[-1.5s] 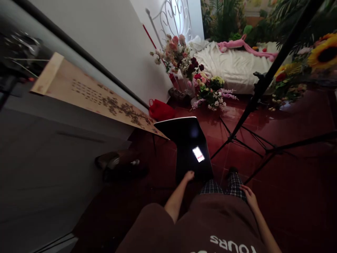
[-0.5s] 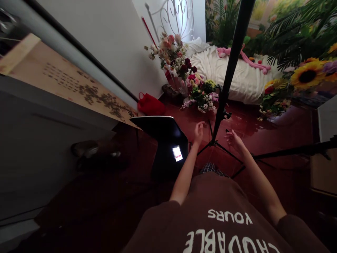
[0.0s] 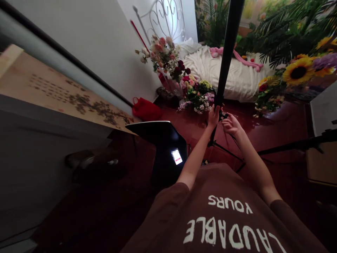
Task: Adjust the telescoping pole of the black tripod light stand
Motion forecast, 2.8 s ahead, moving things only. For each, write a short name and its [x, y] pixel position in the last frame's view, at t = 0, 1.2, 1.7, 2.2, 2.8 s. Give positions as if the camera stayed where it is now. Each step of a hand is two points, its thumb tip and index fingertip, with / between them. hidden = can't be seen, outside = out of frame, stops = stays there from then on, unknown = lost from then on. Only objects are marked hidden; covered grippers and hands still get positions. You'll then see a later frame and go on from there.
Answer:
right hand: [227, 114]/[232, 122] [222, 117]/[228, 119] [211, 109]/[214, 106] [210, 74]/[213, 81] [222, 93]/[223, 92]

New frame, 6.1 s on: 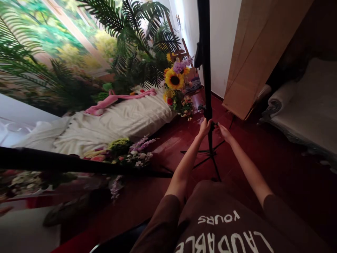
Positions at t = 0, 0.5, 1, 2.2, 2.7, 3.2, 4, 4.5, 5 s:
black tripod light stand: [79, 164] [79, 164] [79, 164] [79, 164] [79, 164] [79, 164] [64, 168] [72, 166] [73, 165]
black tripod light stand: [208, 102] [209, 104] [209, 102] [209, 105] [209, 105] [211, 111] stops
left hand: [211, 119]/[211, 120] [211, 120]/[210, 116] [211, 119]/[208, 116] [212, 123]/[210, 121] [212, 123]/[210, 120] [189, 149]/[193, 148] [111, 176]/[130, 166] [113, 171]/[131, 163] [115, 169]/[131, 162]
right hand: [218, 123]/[216, 128] [216, 125]/[217, 125] [203, 115]/[206, 111] [215, 123]/[216, 122] [214, 121]/[213, 121] unknown

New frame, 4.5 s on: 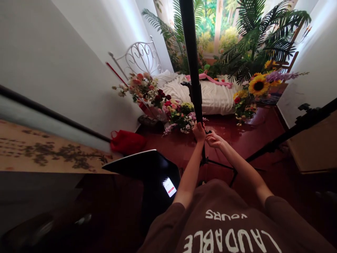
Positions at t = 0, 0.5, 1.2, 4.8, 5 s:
black tripod light stand: [197, 104] [197, 104] [198, 104] [198, 113] [198, 113]
right hand: [210, 132]/[212, 134] [209, 130]/[210, 133] [206, 126]/[207, 116] [281, 147]/[277, 151] [280, 149]/[279, 151]

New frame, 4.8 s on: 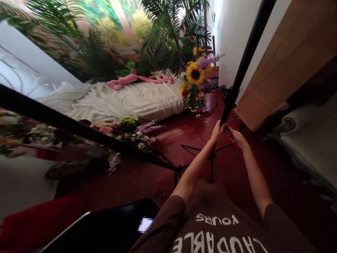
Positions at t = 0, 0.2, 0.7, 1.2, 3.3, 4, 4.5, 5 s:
black tripod light stand: [108, 141] [108, 141] [108, 141] [108, 141] [108, 141] [111, 141] [110, 142] [96, 137]
black tripod light stand: hidden [227, 108] [227, 109] [227, 111] [225, 120] stops
right hand: [228, 126]/[227, 131] [228, 129]/[228, 131] [228, 124]/[229, 117] [223, 98]/[231, 83] [214, 141]/[209, 145] [155, 149]/[161, 151] [139, 155]/[144, 148] [94, 149]/[102, 139]

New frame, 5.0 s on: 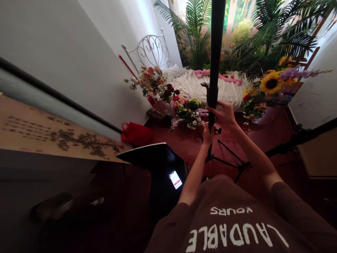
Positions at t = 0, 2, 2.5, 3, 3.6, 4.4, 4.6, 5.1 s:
black tripod light stand: [295, 141] [295, 141] [303, 132] [303, 132] [311, 129] [304, 131] stops
left hand: [214, 126]/[212, 123] [236, 143]/[235, 142] [293, 146]/[289, 139] [289, 146]/[288, 139] [292, 147]/[288, 141] stops
right hand: [207, 109]/[209, 105] [267, 146]/[265, 147] [292, 149]/[289, 152] [292, 154]/[290, 152] [319, 128]/[319, 123] [311, 141]/[308, 138] [306, 150]/[303, 146] [298, 150]/[289, 156]

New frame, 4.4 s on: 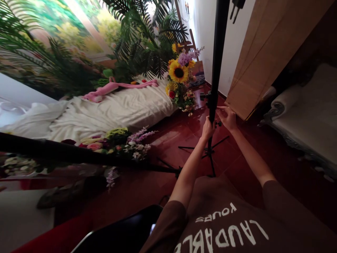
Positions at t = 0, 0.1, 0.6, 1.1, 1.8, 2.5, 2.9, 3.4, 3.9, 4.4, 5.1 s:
black tripod light stand: [90, 157] [90, 157] [90, 157] [90, 157] [93, 155] [94, 150] [87, 152] [95, 148] [96, 154] [107, 147] [110, 147]
left hand: [215, 121]/[212, 118] [215, 121]/[213, 118] [216, 121]/[213, 118] [212, 126]/[210, 121] [123, 166]/[129, 160] [130, 160]/[135, 158] [130, 159]/[134, 157] [136, 153]/[127, 154] unknown
right hand: [217, 112]/[216, 109] [220, 119]/[218, 116] [219, 120]/[219, 127] [219, 126]/[222, 128] [169, 149]/[167, 153] [146, 163]/[150, 157] [82, 169]/[73, 147] [95, 171]/[97, 156] [107, 173]/[111, 160] [142, 160]/[144, 154] [144, 163]/[151, 158]

